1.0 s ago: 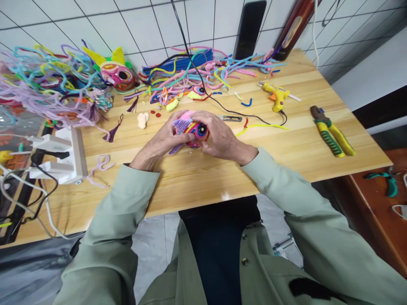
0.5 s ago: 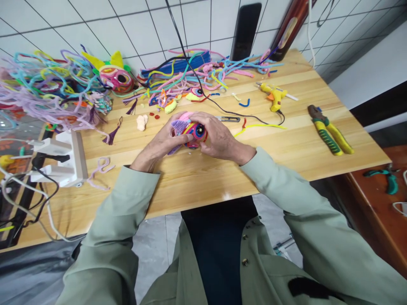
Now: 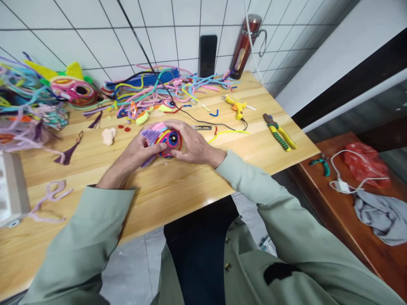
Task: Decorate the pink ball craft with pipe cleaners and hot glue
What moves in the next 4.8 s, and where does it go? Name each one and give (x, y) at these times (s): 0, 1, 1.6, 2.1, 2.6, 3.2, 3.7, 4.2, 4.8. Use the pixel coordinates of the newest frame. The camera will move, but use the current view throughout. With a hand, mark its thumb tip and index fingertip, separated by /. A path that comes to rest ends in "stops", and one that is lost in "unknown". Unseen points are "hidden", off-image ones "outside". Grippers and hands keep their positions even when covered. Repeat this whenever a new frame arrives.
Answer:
pink ball craft: (163, 140) (161, 134) (158, 132) (165, 137) (165, 140) (165, 138) (165, 139) (164, 139) (168, 139)
yellow hot glue gun: (237, 107) hidden (199, 121) (211, 108) (212, 116) (201, 126) (201, 124) (244, 99) (233, 111)
left hand: (170, 143)/(166, 126) (166, 135)/(158, 125) (162, 131)/(152, 123) (171, 139)/(158, 124) (171, 140)/(161, 130) (169, 137)/(161, 131) (171, 138)/(161, 133) (170, 138)/(161, 132) (174, 141)/(166, 128)

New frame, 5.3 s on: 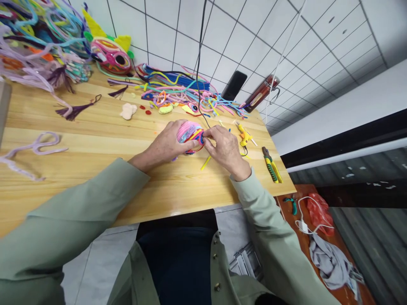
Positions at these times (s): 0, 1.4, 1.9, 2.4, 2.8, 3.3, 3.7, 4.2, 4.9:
pink ball craft: (191, 136) (187, 137) (189, 134) (191, 131) (190, 131) stops
yellow hot glue gun: (244, 135) (244, 135) (245, 134) (254, 118) (240, 120) (223, 143) stops
left hand: (198, 143)/(191, 126) (198, 139)/(182, 127) unknown
right hand: (206, 138)/(201, 139) (278, 191)/(282, 199) (243, 137)/(246, 146) (250, 124)/(254, 128) (226, 132)/(223, 132) (215, 153)/(210, 149) (212, 151)/(210, 149) (213, 150)/(211, 151) (213, 150)/(213, 151)

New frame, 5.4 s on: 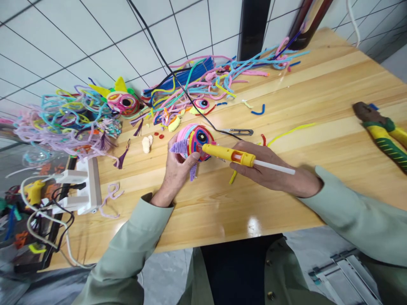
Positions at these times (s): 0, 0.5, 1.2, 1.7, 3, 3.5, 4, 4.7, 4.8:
yellow hot glue gun: (230, 155) (230, 154) (230, 155) (230, 155) (292, 93) stops
right hand: (228, 163)/(233, 163) (229, 163)/(233, 163) (229, 163)/(235, 163) (229, 162)/(236, 164) (249, 118)/(259, 101) (199, 152)/(202, 130) (200, 152)/(205, 129) (203, 153)/(209, 126) (202, 154)/(208, 126)

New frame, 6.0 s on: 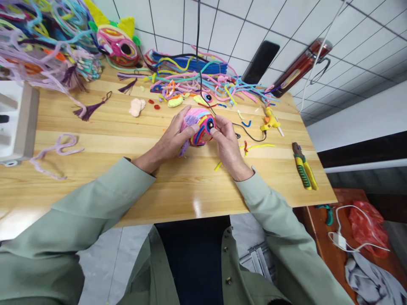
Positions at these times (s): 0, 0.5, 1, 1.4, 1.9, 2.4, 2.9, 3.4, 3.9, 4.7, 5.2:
pink ball craft: (199, 126) (196, 127) (199, 122) (185, 122) (189, 120) (191, 126) (193, 127) (195, 133) (194, 133) stops
small metal thread snips: (238, 136) (238, 136) (238, 136) (238, 136) (238, 136) (238, 136) (238, 136) (238, 136) (226, 127) (232, 130) (224, 135)
right hand: (209, 128)/(214, 118) (206, 128)/(211, 121) (213, 123)/(212, 123) (211, 126)/(213, 119) (215, 131)/(213, 126) (201, 145)/(199, 126) (219, 135)/(214, 130) (251, 132)/(251, 135) (227, 128)/(226, 128) (220, 136)/(213, 137) (211, 140)/(209, 140)

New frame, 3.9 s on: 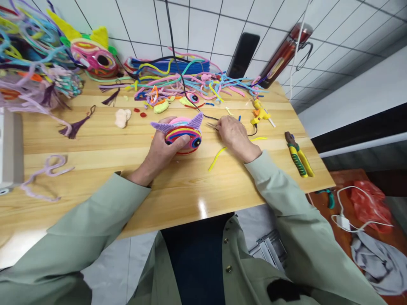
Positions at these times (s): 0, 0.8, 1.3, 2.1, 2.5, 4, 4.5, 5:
small metal thread snips: (214, 126) (216, 131) (210, 137) (204, 139) (203, 138) (200, 142) stops
left hand: (190, 137)/(179, 120) (179, 136)/(175, 123) (180, 136)/(174, 120) (180, 137)/(172, 118) (179, 139)/(174, 122) (188, 139)/(178, 122) stops
right hand: (217, 127)/(217, 127) (206, 137)/(202, 138) (199, 142)/(199, 141) (193, 141)/(197, 142) (193, 140)/(198, 142) (196, 142)/(203, 146) stops

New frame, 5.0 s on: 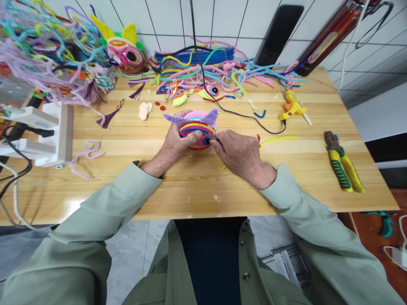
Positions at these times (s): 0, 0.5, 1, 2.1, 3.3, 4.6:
left hand: (201, 134)/(192, 115) (200, 134)/(192, 114) (201, 134)/(193, 115) (197, 129)/(194, 112) (196, 126)/(196, 115) (203, 129)/(196, 114)

